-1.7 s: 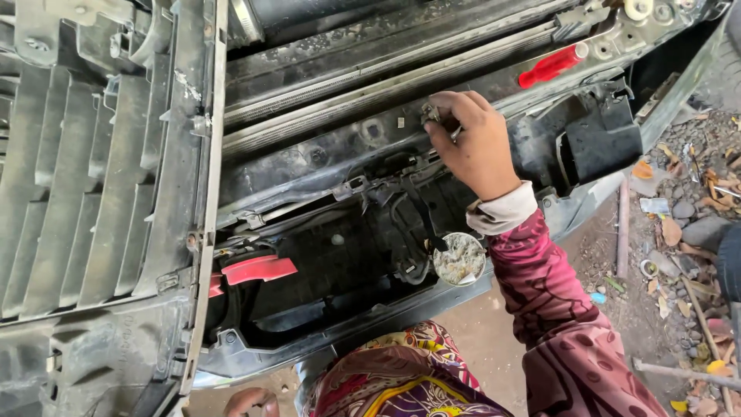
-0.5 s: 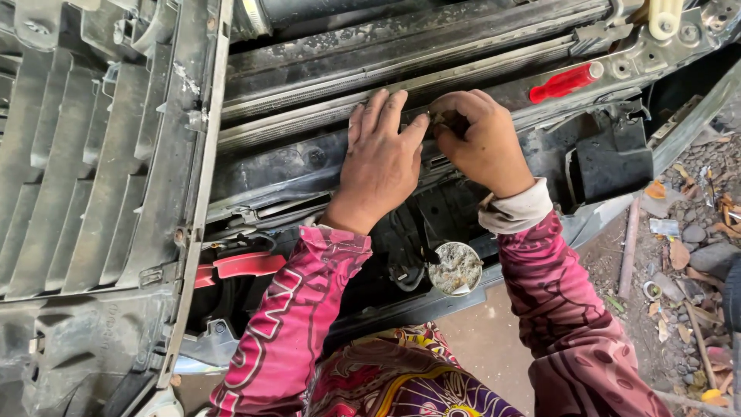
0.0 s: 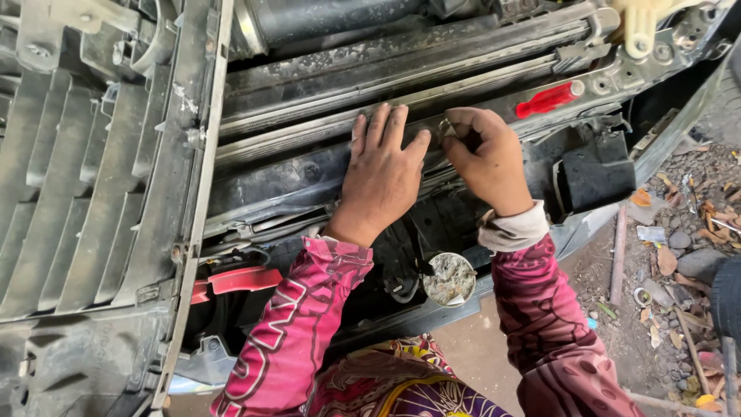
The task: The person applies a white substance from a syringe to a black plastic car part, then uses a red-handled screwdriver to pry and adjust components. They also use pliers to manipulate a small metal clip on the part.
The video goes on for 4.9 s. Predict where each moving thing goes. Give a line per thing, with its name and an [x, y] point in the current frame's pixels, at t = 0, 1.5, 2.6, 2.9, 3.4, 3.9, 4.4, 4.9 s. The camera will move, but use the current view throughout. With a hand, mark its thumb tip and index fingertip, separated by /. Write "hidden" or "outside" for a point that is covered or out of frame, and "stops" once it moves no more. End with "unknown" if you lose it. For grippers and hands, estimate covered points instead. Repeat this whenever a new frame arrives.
small round white tub of filler: [448, 279] [448, 279] [448, 279] [448, 279] [448, 279] [386, 282] [402, 282] [404, 282]
small metal clip: [446, 127] [401, 257] [296, 343] [297, 393] [329, 416] hidden hidden hidden
left hand: [418, 159]/[424, 131] [401, 267]/[400, 258] [290, 340]/[285, 330] [291, 394]/[288, 387] outside/[323, 414] [364, 306]/[360, 304] [357, 270]/[354, 273] [350, 292]/[344, 292]
right hand: [448, 143]/[451, 117] [414, 276]/[411, 255] [482, 217]/[496, 218] [445, 241]/[451, 241] [414, 282]/[426, 276] [391, 258]/[390, 252] [400, 262]/[395, 258] [388, 270]/[388, 262]

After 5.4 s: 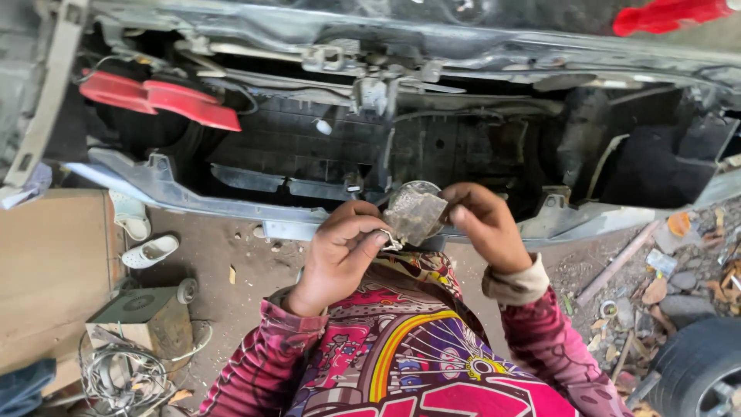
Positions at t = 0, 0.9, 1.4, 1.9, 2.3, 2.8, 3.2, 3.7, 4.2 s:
folded gray sandpaper piece: [415, 214] [324, 236] [274, 208] [214, 149] [174, 138] [164, 121] [167, 106] [138, 110] [138, 110]
left hand: [383, 236]/[384, 230] [302, 252]/[301, 250] [275, 226]/[267, 202] [81, 91]/[80, 62] [131, 16]/outside outside outside outside outside
right hand: [449, 214]/[440, 199] [323, 237]/[322, 220] [277, 227]/[270, 204] [218, 159]/[215, 138] [170, 150]/[177, 130] [156, 133]/[166, 110] [156, 121]/[173, 95] [126, 121]/[151, 100] [125, 122]/[151, 105]

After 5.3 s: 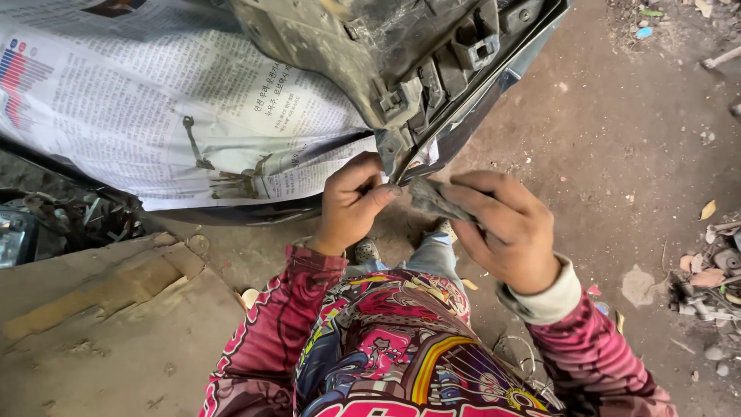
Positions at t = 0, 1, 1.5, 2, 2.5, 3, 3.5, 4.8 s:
folded gray sandpaper piece: [438, 200] [411, 173] [410, 178] [450, 180] [418, 190] [403, 175] [404, 178] [438, 221]
left hand: [395, 193]/[393, 164] [406, 187]/[417, 192] [407, 186]/[417, 189] [404, 190]/[409, 185] [387, 188]/[409, 172] [393, 188]/[414, 197] [397, 187]/[416, 195] [434, 244]/[422, 210]
right hand: [456, 214]/[451, 191] [408, 190]/[421, 179] [411, 191]/[426, 180] [464, 204]/[436, 171] [441, 211]/[406, 167] [410, 195]/[421, 182] [407, 193]/[422, 182] [448, 241]/[452, 212]

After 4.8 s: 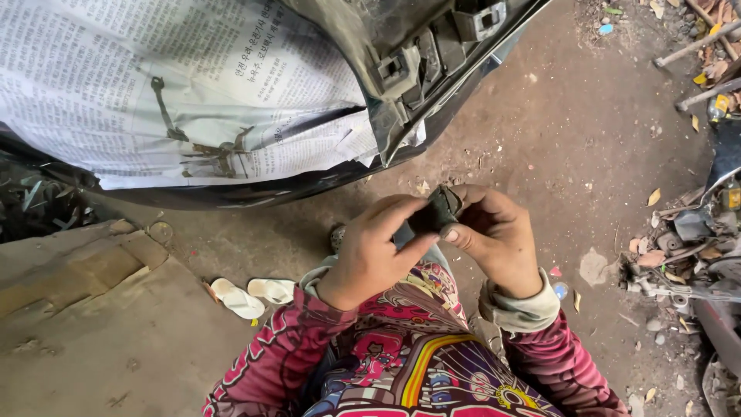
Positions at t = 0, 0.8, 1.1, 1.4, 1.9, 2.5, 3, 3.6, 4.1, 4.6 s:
folded gray sandpaper piece: [438, 211] [427, 209] [423, 209] [441, 223] [453, 199] [450, 200] [444, 218] [449, 219] [449, 218] [471, 223]
left hand: [434, 235]/[423, 199] [403, 210]/[402, 193] [423, 219]/[409, 198] [433, 224]/[430, 217] [417, 200]/[420, 203] [453, 215]/[447, 177] [441, 230]/[440, 213] [445, 205]/[446, 204] [439, 193]/[440, 202] [420, 169]/[422, 178]
right hand: [447, 232]/[451, 202] [442, 209]/[459, 182] [436, 215]/[443, 185] [446, 195]/[436, 195] [481, 183]/[483, 162] [468, 209]/[469, 172] [459, 220]/[459, 210] [460, 213]/[467, 209] [452, 212]/[459, 204] [468, 230]/[481, 211]

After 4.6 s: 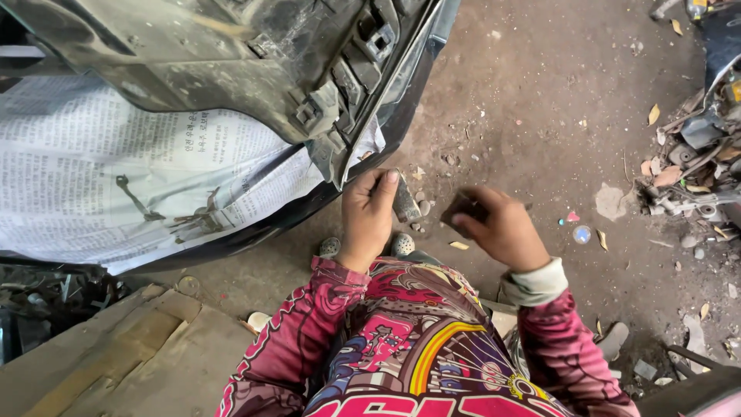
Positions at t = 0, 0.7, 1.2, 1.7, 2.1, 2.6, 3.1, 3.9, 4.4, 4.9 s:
folded gray sandpaper piece: [461, 211] [424, 192] [413, 207] [399, 213] [372, 168] hidden hidden hidden hidden [383, 177]
left hand: [393, 176]/[399, 183] [422, 212]/[416, 194] [409, 210]/[409, 201] [373, 214]/[376, 207] [360, 174]/[380, 162] [373, 166]/[390, 172] [366, 164]/[378, 180] [362, 163]/[375, 178] [358, 164]/[371, 177] [349, 182]/[350, 205]
right hand: [460, 219]/[468, 197] [433, 206]/[431, 205] [421, 218]/[421, 207] [405, 221]/[397, 201] [381, 189]/[367, 155] [373, 177]/[386, 164] [377, 178]/[383, 157] [380, 174]/[382, 151] [377, 171]/[382, 161] [413, 184]/[388, 170]

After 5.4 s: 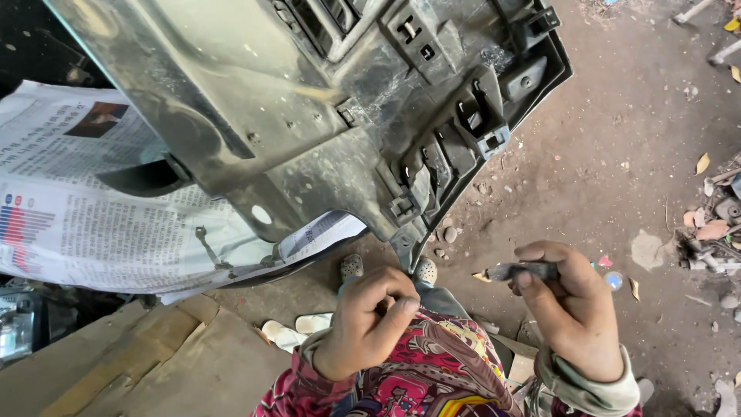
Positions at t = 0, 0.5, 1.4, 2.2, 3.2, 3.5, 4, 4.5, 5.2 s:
small metal clip: hidden hidden hidden hidden hidden hidden [417, 315] [411, 350] [444, 336]
folded gray sandpaper piece: [519, 272] [508, 268] [476, 290] [477, 249] [471, 258] [479, 260] [542, 286] hidden hidden
left hand: [413, 297]/[410, 299] [429, 285]/[417, 268] [444, 294]/[443, 293] [466, 262]/[482, 251] [458, 250]/[470, 233] [458, 252]/[470, 254] [415, 290]/[432, 264] [367, 329]/[407, 297] [450, 359]/[434, 349]
right hand: [523, 282]/[525, 258] [522, 279]/[519, 264] [485, 304]/[480, 295] [491, 269]/[483, 258] [485, 277]/[481, 259] [503, 276]/[477, 256] [567, 275]/[549, 269] [428, 364]/[419, 341] [461, 324]/[458, 332]

